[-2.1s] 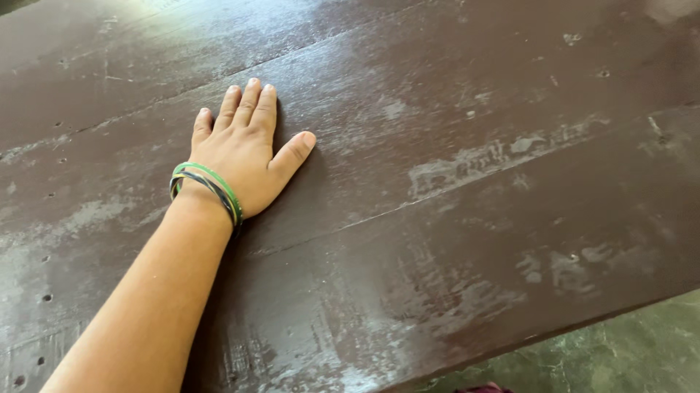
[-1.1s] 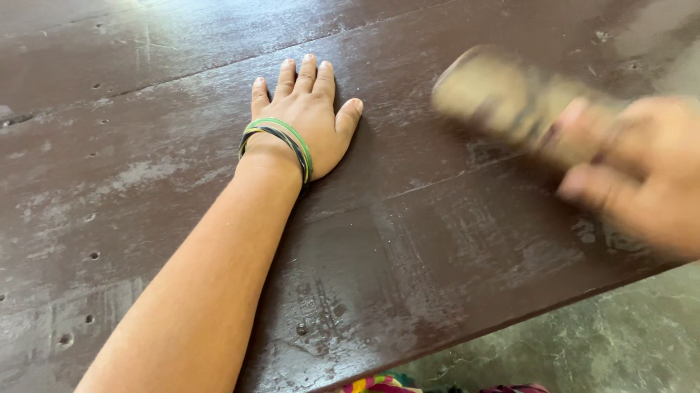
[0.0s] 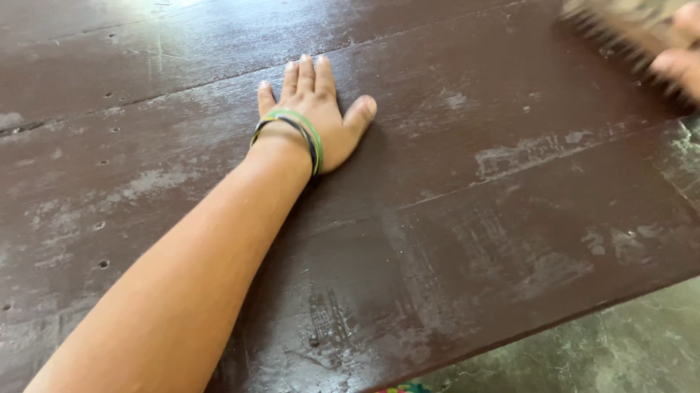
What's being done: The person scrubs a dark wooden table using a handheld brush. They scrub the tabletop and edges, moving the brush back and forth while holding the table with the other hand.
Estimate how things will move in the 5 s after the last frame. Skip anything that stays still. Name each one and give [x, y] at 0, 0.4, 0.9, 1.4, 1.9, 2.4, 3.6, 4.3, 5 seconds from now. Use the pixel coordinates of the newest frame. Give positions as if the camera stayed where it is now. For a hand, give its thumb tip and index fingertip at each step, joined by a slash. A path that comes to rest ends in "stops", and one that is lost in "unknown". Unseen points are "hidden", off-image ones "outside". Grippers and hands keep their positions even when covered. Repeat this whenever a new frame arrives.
wooden scrub brush: [640, 27] [489, 77] outside outside outside outside outside outside outside
left hand: [362, 100]/[317, 56] [344, 62]/[318, 31] [346, 67]/[315, 33] [335, 66]/[305, 32] [335, 64]/[305, 31] [334, 62]/[306, 30] [472, 124]/[435, 80] [480, 139]/[451, 92] [481, 142]/[452, 94]
right hand: [604, 99]/[617, 45] [526, 127]/[526, 71] outside outside [364, 25]/outside [406, 3]/outside outside outside outside

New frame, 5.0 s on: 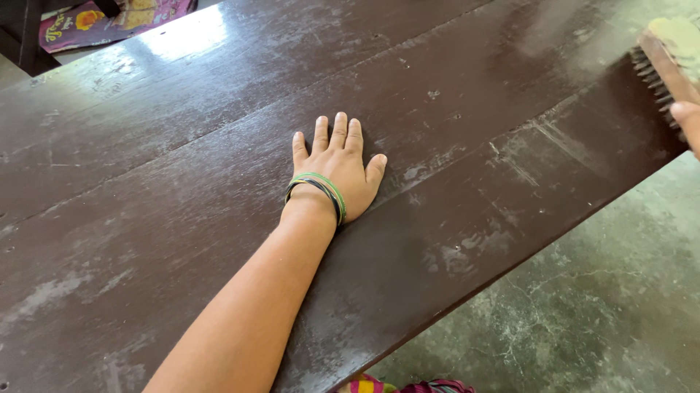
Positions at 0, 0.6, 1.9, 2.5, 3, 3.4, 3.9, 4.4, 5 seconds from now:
wooden scrub brush: [676, 74] outside [586, 116] [532, 157] [633, 59] outside [549, 93] [552, 48] [601, 34]
left hand: [380, 158]/[350, 118] [383, 158]/[351, 118] [448, 148]/[402, 103] [448, 152]/[440, 111] [502, 124]/[489, 83] [501, 127]/[489, 86] [502, 131]/[491, 90] [501, 132]/[485, 88] [498, 142]/[468, 94]
right hand: [644, 111]/[664, 91] [646, 126]/[670, 78] [609, 173]/[626, 130] [555, 206]/[560, 148] [635, 108]/[665, 66] outside [573, 148]/[588, 99] [568, 94]/[587, 56] [602, 75]/[633, 33]

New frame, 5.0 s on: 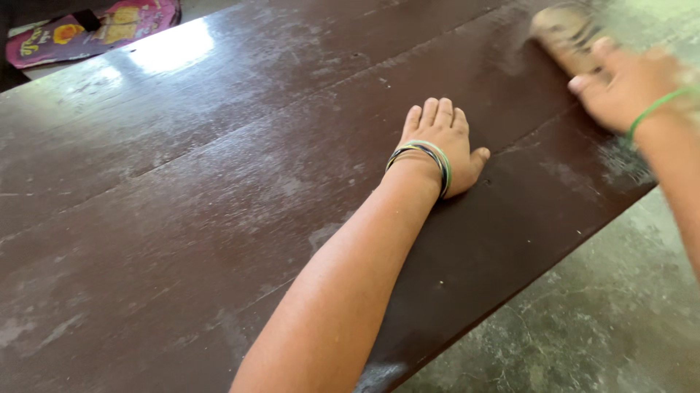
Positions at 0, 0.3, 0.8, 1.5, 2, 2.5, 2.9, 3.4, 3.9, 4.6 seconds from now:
wooden scrub brush: [575, 46] [480, 131] [422, 95] [417, 109] [467, 94] [526, 76] [394, 116] [422, 58] [559, 88] [564, 113]
left hand: [486, 150]/[454, 103] [365, 183]/[332, 130] [304, 178]/[275, 135] [329, 156]/[276, 125] [349, 151]/[279, 118] [397, 147]/[322, 109] [377, 183]/[300, 147] [368, 203]/[293, 170] [346, 197]/[292, 158] [333, 209]/[297, 169]
right hand: [578, 85]/[605, 46] [512, 172]/[516, 122] [442, 140]/[451, 97] [447, 156]/[454, 117] [581, 190]/[602, 162] [518, 126]/[540, 83] [422, 168]/[424, 113] [425, 113]/[438, 70] [551, 140]/[577, 103] [561, 164]/[582, 123]

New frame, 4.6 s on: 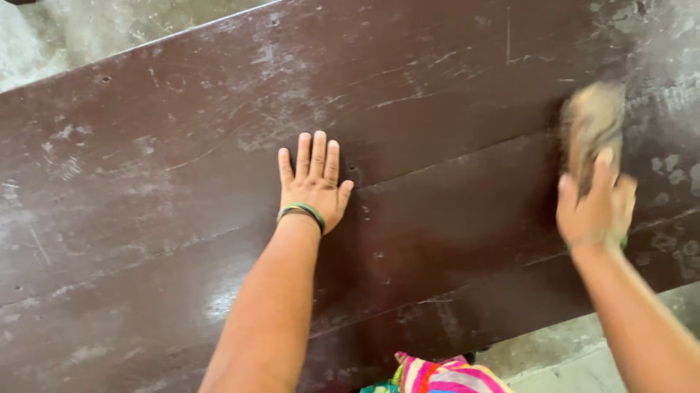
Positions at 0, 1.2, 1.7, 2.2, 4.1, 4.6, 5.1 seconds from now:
wooden scrub brush: [593, 140] [577, 114] [683, 15] [692, 94] [651, 219] [662, 110] [675, 85]
left hand: [352, 180]/[334, 137] [535, 183]/[515, 84] [526, 179]/[508, 84] [527, 178]/[514, 79] [604, 82]/[562, 48] [596, 67]/[566, 26] [621, 44]/[574, 3]
right hand: [560, 183]/[601, 156] [571, 164]/[597, 122] [644, 59]/[690, 15] [655, 139]/outside [658, 242]/[650, 228] [671, 151]/[651, 126] [681, 124]/[664, 94]

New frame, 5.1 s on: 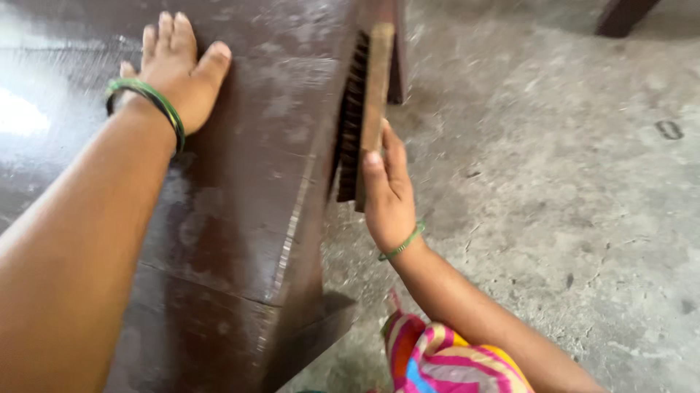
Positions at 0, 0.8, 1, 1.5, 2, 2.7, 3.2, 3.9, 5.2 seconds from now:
wooden scrub brush: [365, 115] [303, 165] [299, 160] [307, 124] [321, 42] [359, 28] [313, 93] [346, 21] [341, 0]
left hand: [236, 47]/[187, 0] outside outside outside outside outside outside outside outside
right hand: [368, 163]/[377, 129] [304, 197]/[325, 152] [298, 212]/[323, 165] [299, 172]/[332, 111] [312, 66]/[341, 27] [364, 42]/[375, 9] [307, 135]/[335, 83] [343, 46]/[363, 23] [342, 36]/[362, 5]

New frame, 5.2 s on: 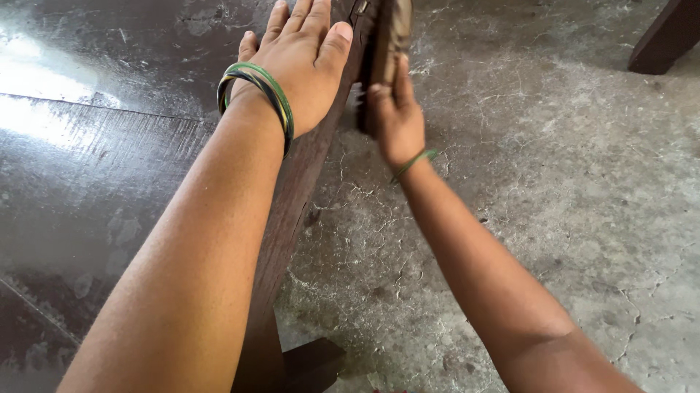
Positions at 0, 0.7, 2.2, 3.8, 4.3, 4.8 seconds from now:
wooden scrub brush: [383, 57] [406, 122] [399, 88] [394, 63] [438, 139] [406, 91]
right hand: [379, 91]/[403, 61] [404, 119]/[416, 102] [401, 107]/[413, 78] [398, 91]/[418, 45] [448, 181]/[433, 153] [436, 118]/[400, 105]

